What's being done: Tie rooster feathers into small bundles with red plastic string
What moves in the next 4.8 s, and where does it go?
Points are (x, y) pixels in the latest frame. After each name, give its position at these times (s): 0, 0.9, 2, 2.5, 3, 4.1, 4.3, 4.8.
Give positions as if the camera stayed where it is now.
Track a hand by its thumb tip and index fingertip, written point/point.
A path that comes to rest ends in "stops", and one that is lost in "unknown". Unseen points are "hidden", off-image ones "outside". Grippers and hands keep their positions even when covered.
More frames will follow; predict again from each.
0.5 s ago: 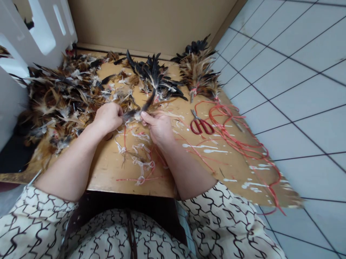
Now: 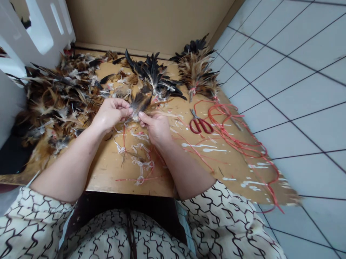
small bunch of dark and brown feathers: (141, 103) (143, 102) (142, 102) (145, 108) (150, 108) (155, 106) (151, 101) (157, 102)
left hand: (137, 112)/(130, 111) (138, 119)/(135, 119) (135, 116)/(133, 105) (132, 119)/(140, 101) (138, 119)/(140, 105) (144, 114)/(140, 114) (141, 115)/(137, 113) (144, 112)/(143, 113)
right hand: (135, 110)/(139, 120) (135, 113)/(140, 122) (132, 114)/(136, 118) (131, 115)/(132, 113) (133, 112)/(137, 116) (139, 107)/(140, 114) (135, 111)/(136, 111) (142, 104)/(144, 112)

